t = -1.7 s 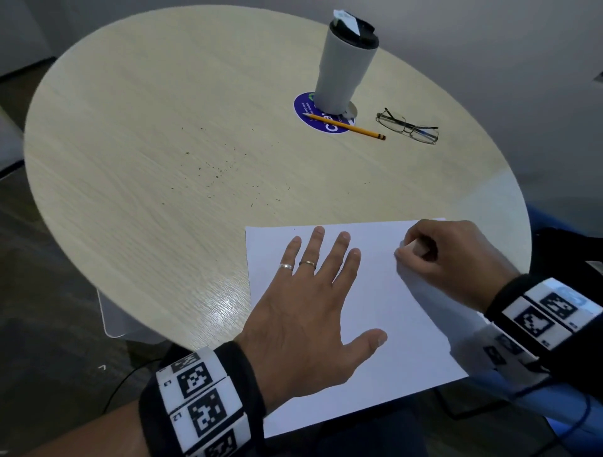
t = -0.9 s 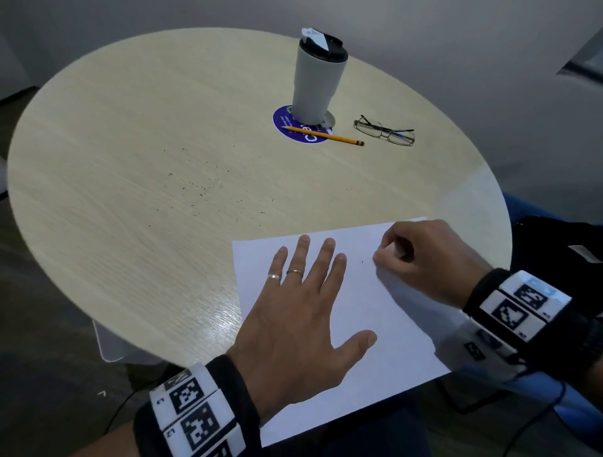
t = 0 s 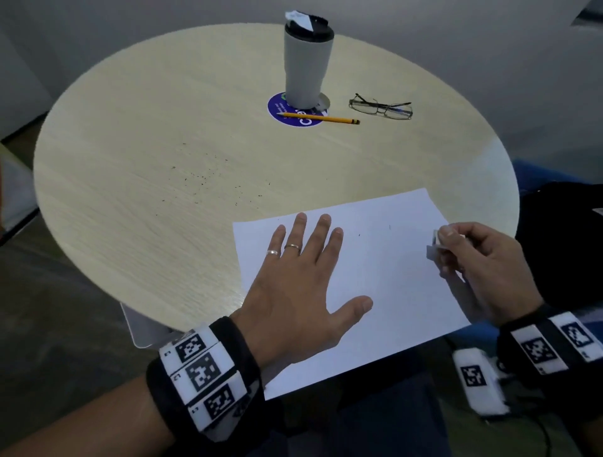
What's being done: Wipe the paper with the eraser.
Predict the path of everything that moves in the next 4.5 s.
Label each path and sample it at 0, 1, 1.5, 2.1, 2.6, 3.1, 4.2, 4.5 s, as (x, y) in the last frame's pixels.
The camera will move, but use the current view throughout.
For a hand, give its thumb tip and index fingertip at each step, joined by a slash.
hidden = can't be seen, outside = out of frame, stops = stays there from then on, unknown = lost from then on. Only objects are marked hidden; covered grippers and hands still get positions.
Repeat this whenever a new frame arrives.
white eraser: (436, 239) (437, 240) (450, 240) (405, 257) (421, 248) (432, 249) (423, 259) (396, 274)
left hand: (366, 299)/(337, 230) (377, 296)/(386, 237) (354, 309)/(328, 239) (347, 305)/(317, 254) (347, 306)/(316, 253) (350, 302)/(320, 250) (355, 294)/(324, 233) (354, 295)/(324, 232)
right hand: (444, 231)/(438, 237) (443, 226)/(443, 237) (436, 245)/(440, 233) (390, 260)/(401, 271) (405, 250)/(414, 264) (416, 250)/(429, 267) (407, 263)/(422, 274) (385, 276)/(400, 291)

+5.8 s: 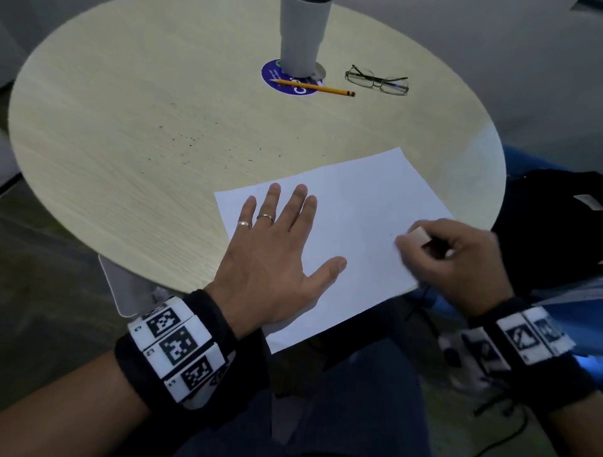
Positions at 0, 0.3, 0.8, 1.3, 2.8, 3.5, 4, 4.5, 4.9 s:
white sheet of paper: (339, 239) (362, 224) (366, 209) stops
white eraser: (418, 237) (432, 224) (432, 212) (377, 242) (338, 235) (356, 190) (331, 190) (345, 162) (366, 146)
left hand: (340, 258)/(312, 198) (340, 266)/(306, 197) (348, 282)/(313, 200) (349, 280)/(312, 187) (345, 279)/(287, 172) (338, 281)/(288, 214) (287, 233)/(283, 191) (311, 234)/(285, 200) (343, 280)/(288, 213)
right hand: (403, 240)/(418, 255) (416, 226)/(426, 237) (417, 214)/(423, 213) (362, 246)/(372, 254) (324, 244)/(338, 249) (345, 198)/(356, 199) (319, 199)/(331, 200) (335, 171)/(344, 171) (352, 154)/(363, 156)

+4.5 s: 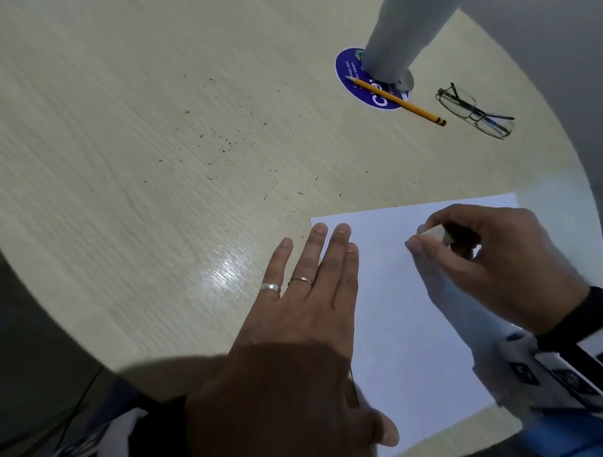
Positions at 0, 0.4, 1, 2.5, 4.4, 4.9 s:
white eraser: (432, 235) (467, 218) (457, 257) (413, 231) (548, 249) (513, 229)
left hand: (356, 315)/(331, 254) (401, 430)/(328, 270) (411, 397)/(334, 208) (407, 394)/(336, 212) unknown
right hand: (415, 241)/(427, 245) (442, 222)/(456, 229) (437, 259)/(450, 268) (391, 236)/(406, 246) (520, 256)/(529, 263) (484, 245)/(496, 252)

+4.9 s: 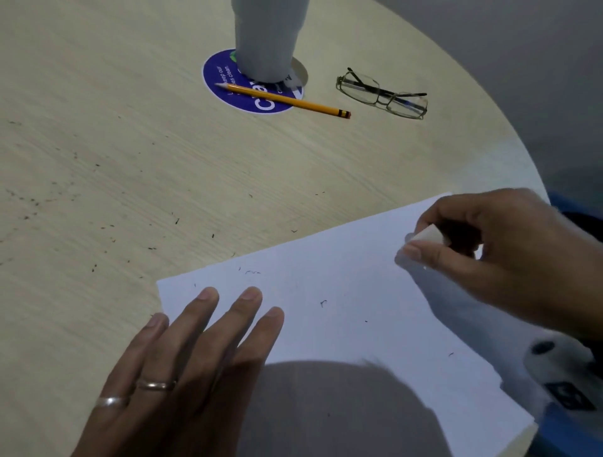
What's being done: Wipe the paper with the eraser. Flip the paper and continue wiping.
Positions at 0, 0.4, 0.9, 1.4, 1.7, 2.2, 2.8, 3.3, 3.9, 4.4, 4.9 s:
white sheet of paper: (349, 349) (349, 349) (349, 349) (349, 349) (349, 349) (349, 349) (379, 342) (380, 293) hidden hidden hidden
white eraser: (427, 236) (437, 230) (581, 413) (556, 310) (546, 265) (551, 269) stops
right hand: (405, 258)/(423, 261) (410, 241)/(426, 254) (567, 375)/(560, 413) (552, 268)/(547, 279) (524, 243)/(535, 259) (515, 332)/(532, 348) (534, 344)/(530, 318) (528, 286)/(526, 254) unknown

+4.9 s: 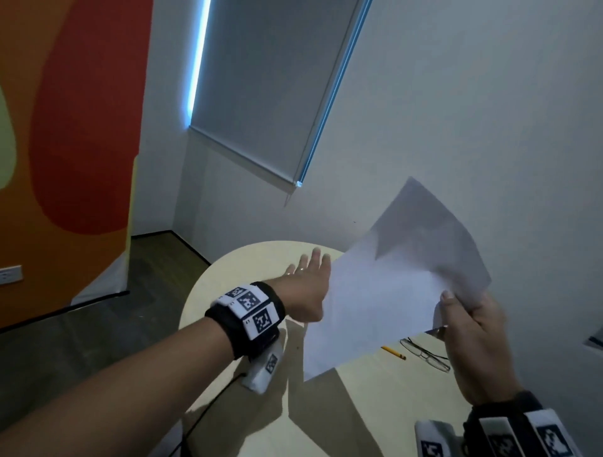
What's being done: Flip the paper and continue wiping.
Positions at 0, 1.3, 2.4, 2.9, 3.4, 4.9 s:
white sheet of paper: (396, 278) (444, 256) outside outside outside outside
left hand: (313, 303)/(324, 256) (382, 284)/(379, 290) (337, 434)/(335, 409) outside/(342, 435) outside/(345, 455) outside/(336, 443)
right hand: (446, 293)/(435, 301) (478, 253)/(464, 251) outside outside outside unknown

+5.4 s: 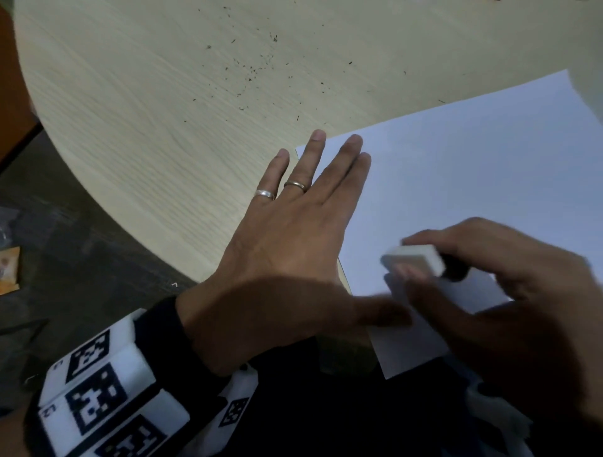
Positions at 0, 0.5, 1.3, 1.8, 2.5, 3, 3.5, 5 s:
white eraser: hidden (429, 233) hidden hidden (382, 220) (433, 120) (552, 158) outside

